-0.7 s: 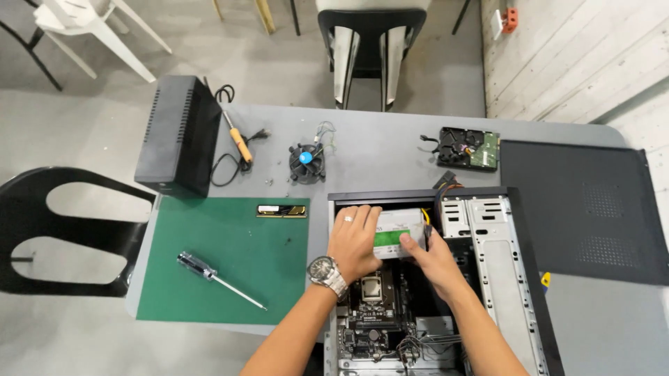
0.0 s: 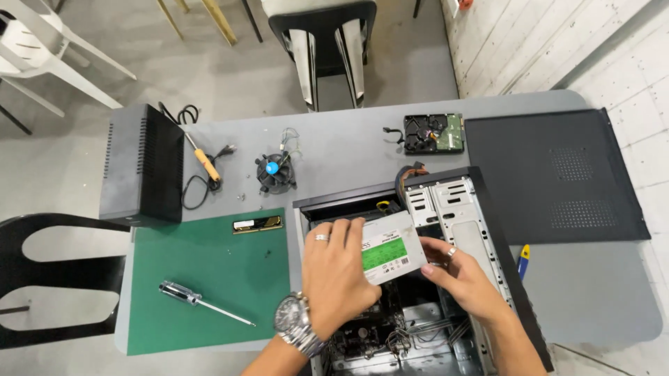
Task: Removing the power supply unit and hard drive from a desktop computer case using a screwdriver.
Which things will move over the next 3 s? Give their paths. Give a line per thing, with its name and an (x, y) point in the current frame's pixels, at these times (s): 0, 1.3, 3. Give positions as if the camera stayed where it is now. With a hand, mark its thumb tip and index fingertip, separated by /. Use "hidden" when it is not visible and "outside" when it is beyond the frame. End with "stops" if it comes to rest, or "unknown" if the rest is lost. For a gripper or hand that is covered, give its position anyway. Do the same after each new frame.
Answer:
silver power supply unit with cables: (383, 249) (379, 260) (419, 293)
left hand: (375, 277)/(359, 222) (338, 272)/(334, 246) (362, 303)/(356, 264)
right hand: (423, 267)/(416, 241) (427, 280)/(432, 231) (472, 296)/(482, 266)

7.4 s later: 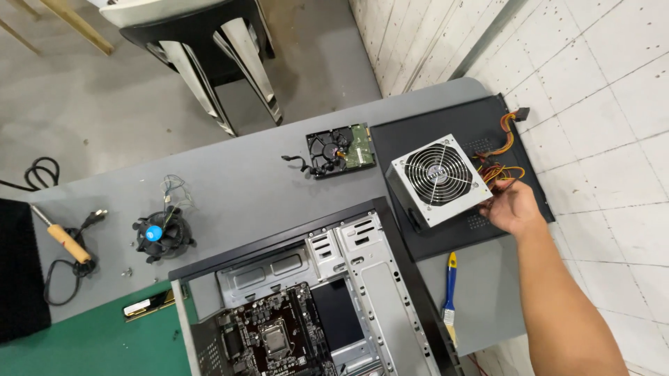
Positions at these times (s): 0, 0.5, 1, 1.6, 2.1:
open desktop computer case: (319, 324) (319, 324) (329, 312) (326, 338) (327, 338)
right hand: (499, 183)/(492, 184) (487, 188)/(497, 178) (516, 221)/(520, 212) (382, 353)/(402, 302) outside

